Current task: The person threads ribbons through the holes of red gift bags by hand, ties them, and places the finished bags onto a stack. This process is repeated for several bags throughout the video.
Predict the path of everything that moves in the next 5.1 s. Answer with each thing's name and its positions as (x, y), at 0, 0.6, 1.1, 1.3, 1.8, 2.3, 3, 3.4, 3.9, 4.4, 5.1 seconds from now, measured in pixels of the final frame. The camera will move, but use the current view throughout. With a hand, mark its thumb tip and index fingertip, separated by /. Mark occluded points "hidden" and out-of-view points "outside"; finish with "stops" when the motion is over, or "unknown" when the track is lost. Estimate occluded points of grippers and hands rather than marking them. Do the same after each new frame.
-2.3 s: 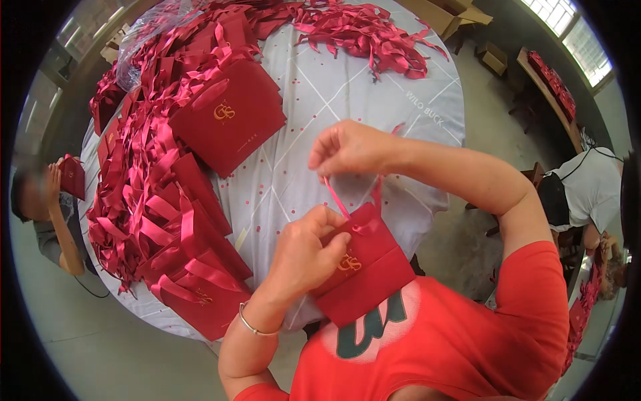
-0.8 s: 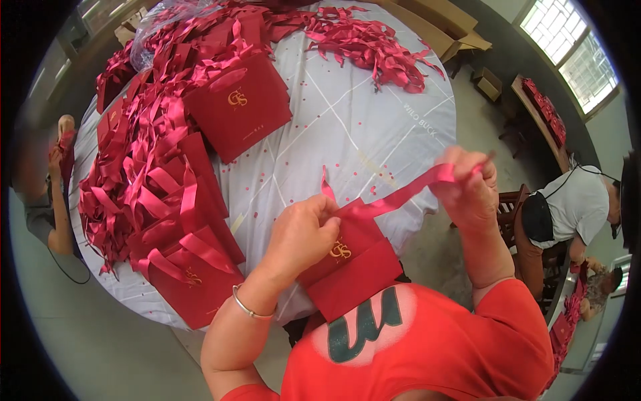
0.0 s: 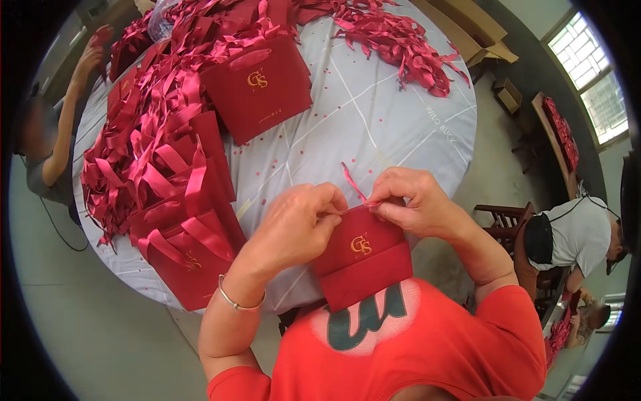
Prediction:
red gift bag with gold logo: (363, 257) (364, 255) (360, 263) (361, 262) (358, 264) (357, 265) (372, 256) (377, 254) (376, 256) (384, 256) (388, 260)
pink satin ribbon: (365, 200) (389, 211) (365, 199) (366, 200) (363, 200) (361, 199) (391, 233) (400, 232) (399, 238) (402, 255) (384, 255)
left hand: (334, 215)/(336, 206) (317, 222)/(329, 225) (329, 221)/(336, 228) (332, 219)/(340, 228) (331, 221)/(337, 229) (334, 220)/(340, 225) (342, 233)/(346, 228) (349, 233)/(349, 228) (352, 234)/(352, 229) (357, 245)/(353, 238) (353, 247)/(347, 232)
right hand: (381, 209)/(374, 202) (391, 193)/(384, 186) (370, 230)/(361, 221) (369, 229)/(359, 222) (362, 238)/(355, 233) (355, 236)/(352, 233) (377, 179)/(376, 179) (374, 191)/(386, 193) (376, 177)/(387, 185) (357, 219)/(349, 216) (351, 228)/(341, 213)

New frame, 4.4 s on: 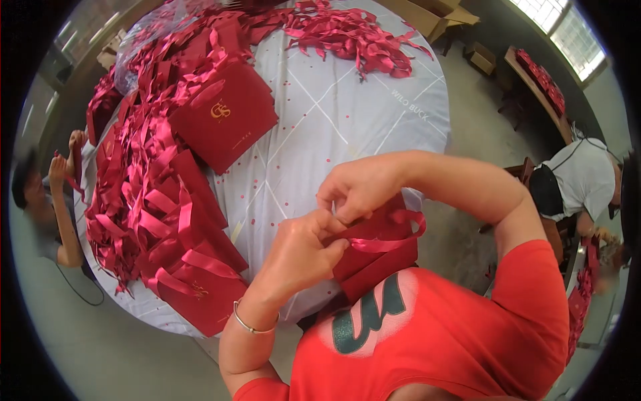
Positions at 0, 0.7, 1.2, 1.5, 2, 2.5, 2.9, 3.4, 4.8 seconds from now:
pink satin ribbon: (391, 243) (375, 246) (373, 239) (371, 235) (371, 231) (356, 229) (355, 222) (352, 214) (359, 225)
left hand: (343, 242)/(338, 236) (342, 245)/(331, 233) (350, 250)/(347, 239) (346, 244)/(344, 233) (344, 241)/(343, 230) (335, 242)/(340, 224) (334, 243)/(342, 223) (336, 242)/(345, 216) (323, 233)/(327, 222)
right hand: (338, 218)/(332, 216) (336, 228)/(325, 216) (312, 159)/(310, 148) (347, 143)/(350, 138) (350, 167)/(353, 164) (324, 163)/(315, 152) (313, 174)/(307, 166) (311, 152)/(314, 150) (338, 163)/(343, 153)

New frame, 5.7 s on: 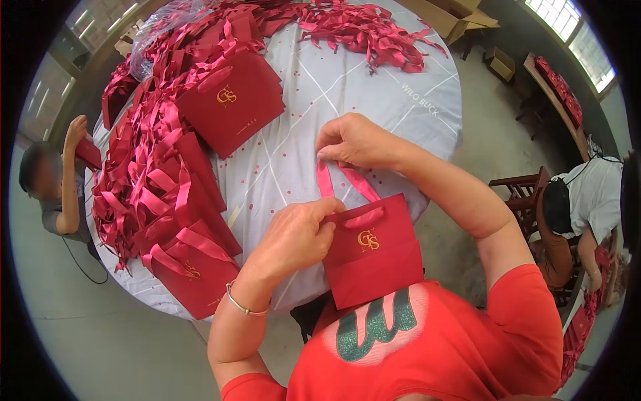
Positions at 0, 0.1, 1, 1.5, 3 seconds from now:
red gift bag with gold logo: (372, 251) (372, 251) (369, 245) (381, 91) hidden
red gift bag with gold logo: (230, 103) (230, 103) (230, 103) (230, 103) (348, 216)
left hand: (328, 224)/(336, 209) (329, 225)/(338, 209) (322, 220)/(326, 206) (287, 174)/(280, 158) (308, 190)/(300, 176)
right hand: (322, 151)/(321, 150) (321, 155)/(323, 154) (421, 250)/(418, 241) (411, 123)/(412, 89) (361, 98)/(360, 104)

